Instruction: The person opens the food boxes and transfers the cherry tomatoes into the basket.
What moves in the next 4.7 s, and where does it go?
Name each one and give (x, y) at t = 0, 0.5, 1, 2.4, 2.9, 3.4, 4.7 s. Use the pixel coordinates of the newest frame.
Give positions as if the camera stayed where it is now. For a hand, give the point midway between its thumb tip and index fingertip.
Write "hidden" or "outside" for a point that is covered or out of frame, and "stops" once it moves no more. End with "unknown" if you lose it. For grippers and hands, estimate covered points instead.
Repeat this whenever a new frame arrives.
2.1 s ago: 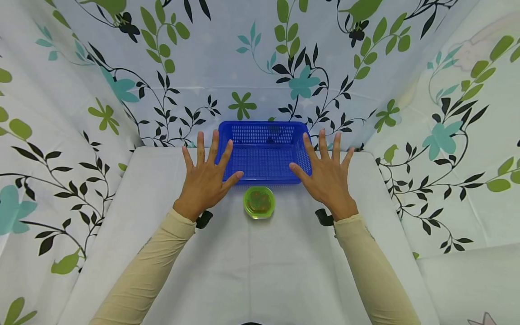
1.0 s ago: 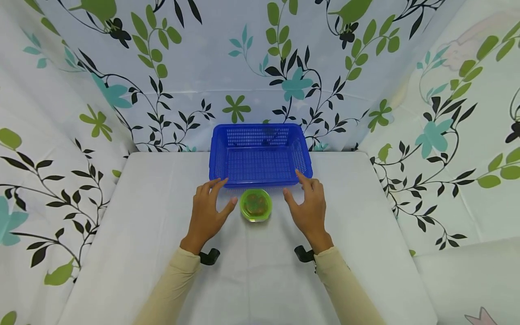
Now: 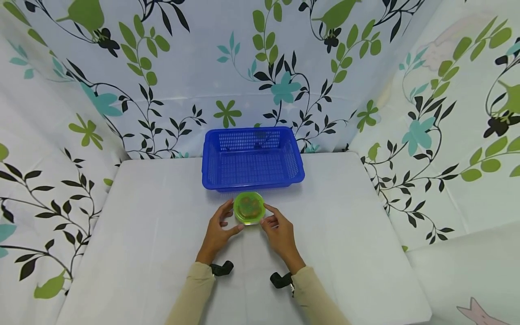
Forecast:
green plastic lid: (249, 207) (249, 208) (249, 206) (285, 207) (286, 212) stops
right hand: (258, 212) (256, 214) (255, 212) (293, 214) (292, 216) (292, 216) (246, 207)

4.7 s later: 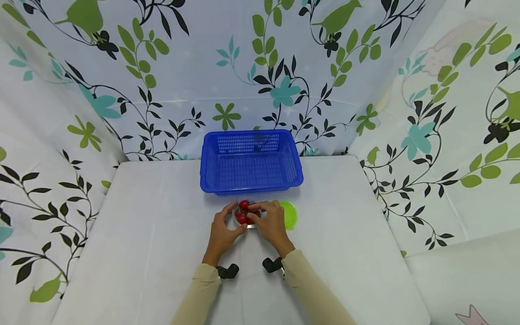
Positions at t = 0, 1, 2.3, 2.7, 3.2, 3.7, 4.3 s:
red cherry tomato: hidden hidden (247, 192) (248, 181) (248, 170) (247, 164) (246, 160)
right hand: (244, 211) (239, 213) (244, 187) (247, 175) (247, 165) (246, 158) (245, 154)

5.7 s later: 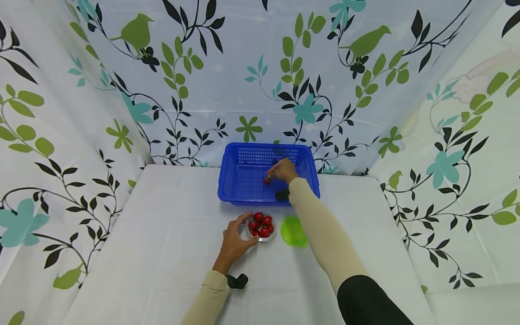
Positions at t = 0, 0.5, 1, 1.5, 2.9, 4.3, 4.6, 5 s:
right hand: (264, 176) (263, 175) (263, 168) (262, 177) (263, 218) (257, 217) (259, 214) (262, 207)

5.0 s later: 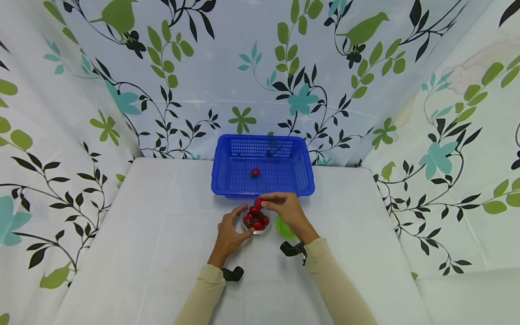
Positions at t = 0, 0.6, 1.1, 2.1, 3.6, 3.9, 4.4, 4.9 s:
red cherry tomato: (259, 203) (262, 185) (262, 168) (262, 170) (263, 177) stops
right hand: (257, 201) (260, 182) (260, 166) (259, 168) (261, 174) (262, 172) (266, 167) (263, 162)

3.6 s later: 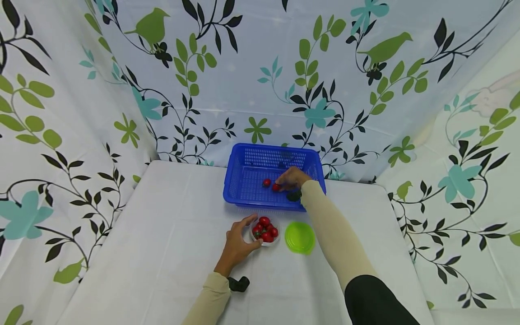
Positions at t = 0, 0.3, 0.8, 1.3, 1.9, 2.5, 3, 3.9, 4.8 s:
right hand: (273, 184) (274, 182) (278, 177) (276, 171) (278, 191) (270, 217) (265, 229) (259, 233) (259, 234)

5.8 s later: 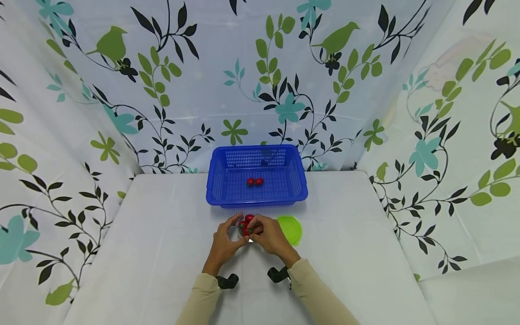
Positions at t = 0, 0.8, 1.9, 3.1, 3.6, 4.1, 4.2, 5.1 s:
red cherry tomato: hidden (247, 227) (258, 196) (263, 173) (262, 170) (262, 172) (262, 171) (264, 176)
right hand: (245, 232) (244, 228) (255, 196) (260, 172) (259, 170) (259, 170) (259, 171) (261, 175)

